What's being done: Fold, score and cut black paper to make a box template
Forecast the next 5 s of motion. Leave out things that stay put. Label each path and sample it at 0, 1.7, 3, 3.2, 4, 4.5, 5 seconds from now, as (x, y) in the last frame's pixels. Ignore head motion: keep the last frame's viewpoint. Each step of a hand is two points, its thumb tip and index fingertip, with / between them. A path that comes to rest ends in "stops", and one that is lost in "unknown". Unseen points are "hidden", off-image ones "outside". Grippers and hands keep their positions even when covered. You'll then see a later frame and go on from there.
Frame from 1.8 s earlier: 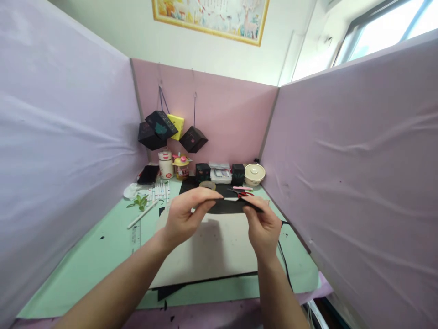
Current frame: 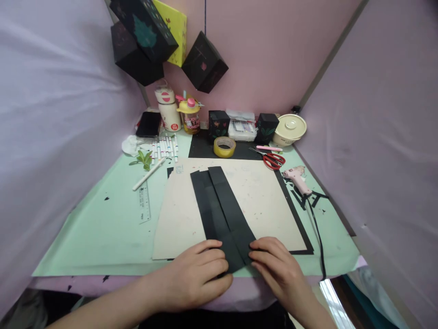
folded black paper sheet: (220, 212) (218, 176) (214, 179) (213, 179) (219, 177) (220, 180) (216, 183)
left hand: (226, 278)/(232, 280) (194, 179)/(201, 171) (190, 171)/(191, 175) (190, 170)/(190, 176) (189, 173)/(192, 174) (194, 179)/(193, 177) (192, 181)/(189, 177)

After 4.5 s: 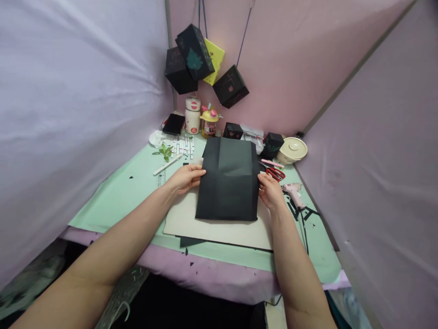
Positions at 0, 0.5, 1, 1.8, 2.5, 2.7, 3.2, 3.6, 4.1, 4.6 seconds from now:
folded black paper sheet: (229, 178) (224, 181) (219, 189) (211, 194) (213, 193) (217, 190) (225, 174) (224, 178) (231, 180) (232, 182)
pink craft knife: (272, 164) (272, 164) (272, 164) (268, 161) (241, 156) (255, 156) (271, 216) (271, 232) (267, 240) (263, 245)
yellow tape roll: hidden hidden (234, 152) (234, 152) (236, 154) (249, 154) (253, 156) stops
left hand: (208, 173)/(207, 171) (205, 176)/(203, 172) (239, 255)/(247, 223) (237, 249)/(251, 228) (240, 267)/(248, 229) (239, 261)/(249, 226) (236, 225)/(247, 205) (234, 232)/(245, 215) (233, 240)/(248, 222) (229, 243)/(247, 229)
right hand: (256, 175)/(258, 177) (250, 179)/(251, 184) (244, 183)/(242, 186) (269, 161)/(270, 160) (240, 161)/(242, 160) (254, 162)/(257, 157) (274, 225)/(269, 227) (275, 238)/(274, 250) (276, 251)/(268, 236) (274, 256)/(264, 241)

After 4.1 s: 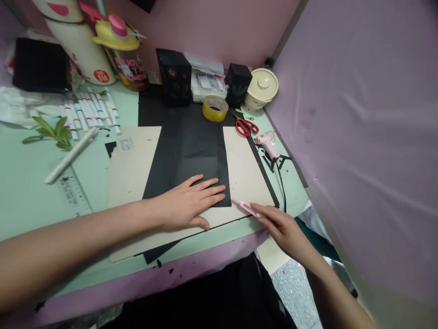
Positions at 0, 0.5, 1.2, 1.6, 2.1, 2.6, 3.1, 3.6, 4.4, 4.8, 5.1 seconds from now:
folded black paper sheet: (192, 154) (193, 156) (192, 157) (187, 159) (172, 166) (171, 168) (170, 167) stops
pink craft knife: (249, 209) (245, 215) (245, 219) (243, 220) (238, 216) (239, 215) (241, 213) (237, 214) (233, 222) (244, 206) (241, 208)
left hand: (213, 227)/(226, 198) (210, 232)/(226, 206) (209, 232)/(227, 207) (210, 236)/(227, 205) (216, 239)/(226, 201) (209, 213)/(223, 201) (209, 214)/(223, 200) (209, 214)/(224, 202) (210, 212)/(223, 199) (211, 212)/(224, 189) (210, 212)/(225, 193)
right hand: (260, 219)/(249, 206) (258, 224)/(245, 211) (255, 228)/(244, 215) (254, 229)/(242, 214) (251, 228)/(239, 212) (250, 225)/(238, 211) (252, 224)/(242, 209) (248, 224)/(238, 209) (247, 231)/(234, 216) (254, 217)/(246, 203) (252, 218)/(244, 204)

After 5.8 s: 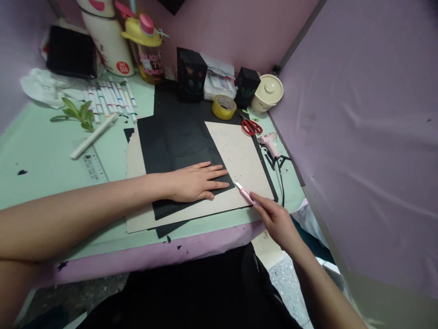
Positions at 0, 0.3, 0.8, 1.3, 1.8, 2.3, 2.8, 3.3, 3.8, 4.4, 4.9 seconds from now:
folded black paper sheet: (180, 155) (183, 156) (183, 156) (183, 156) (181, 155) (182, 164) (174, 156) (176, 157) stops
pink craft knife: (247, 196) (248, 191) (244, 195) (235, 202) (247, 202) (244, 204) (243, 211) (239, 210) (230, 208) (232, 207) (234, 205)
left hand: (216, 198)/(228, 186) (215, 199)/(228, 188) (215, 199)/(230, 188) (215, 199)/(229, 190) (218, 189)/(229, 177) (224, 193)/(229, 178) (225, 151)/(217, 135) (213, 186)/(224, 183) (213, 188)/(226, 185) (213, 189)/(227, 189) (212, 190)/(228, 189)
right hand: (257, 205)/(250, 192) (258, 195)/(248, 185) (255, 202)/(244, 192) (245, 213)/(236, 199) (254, 213)/(246, 199) (249, 217)/(243, 199) (251, 220)/(242, 204) (246, 226)/(239, 205) (240, 227)/(230, 205) (243, 225)/(231, 204) (246, 221)/(233, 201)

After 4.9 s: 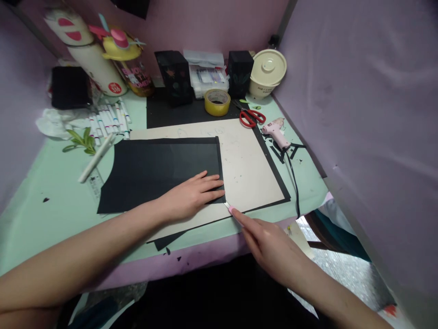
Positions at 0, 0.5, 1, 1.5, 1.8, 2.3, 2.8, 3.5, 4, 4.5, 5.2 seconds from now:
pink craft knife: (232, 211) (232, 208) (232, 203) (232, 196) (232, 194) (232, 190) (233, 188) (233, 185) (233, 184) (255, 156) (235, 122)
left hand: (207, 196)/(225, 194) (208, 199)/(225, 196) (208, 200)/(226, 199) (206, 199)/(226, 199) (206, 200)/(226, 200) (210, 204)/(225, 193) (210, 205)/(225, 194) (210, 205)/(225, 194) (210, 206)/(225, 195) (209, 207)/(224, 191) (200, 182)/(204, 176)
right hand: (246, 229)/(230, 207) (248, 226)/(230, 204) (256, 219)/(233, 200) (252, 209)/(232, 194) (251, 204)/(232, 191) (250, 200)/(232, 189) (248, 196)/(232, 187) (250, 189)/(232, 184) (249, 185)/(231, 184) (259, 165)/(248, 149) (222, 165)/(212, 160)

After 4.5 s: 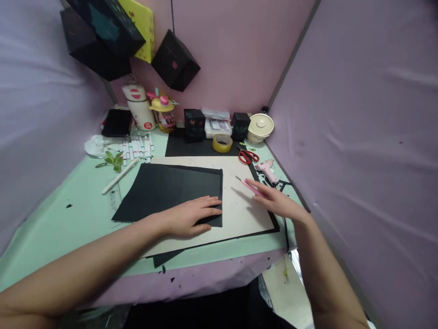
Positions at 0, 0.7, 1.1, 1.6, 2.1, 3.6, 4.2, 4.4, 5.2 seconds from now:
folded black paper sheet: (174, 192) (175, 191) (175, 188) (175, 189) (178, 192) (183, 195) (177, 196) stops
pink craft knife: (250, 187) (237, 159) stops
left hand: (210, 228)/(224, 214) (204, 204)/(207, 200) (201, 203)/(205, 197) (201, 203)/(205, 197) (200, 201)/(206, 197) (229, 208)/(228, 210) (223, 196)/(221, 199) (222, 194)/(221, 198) (222, 193)/(221, 195)
right hand: (254, 195)/(245, 181) (224, 191)/(216, 187) (226, 207)/(219, 209) (224, 206)/(224, 208) (225, 211)/(225, 213) (232, 198)/(228, 198) (232, 198)/(228, 198) (230, 196)/(227, 196) (227, 196)/(228, 195)

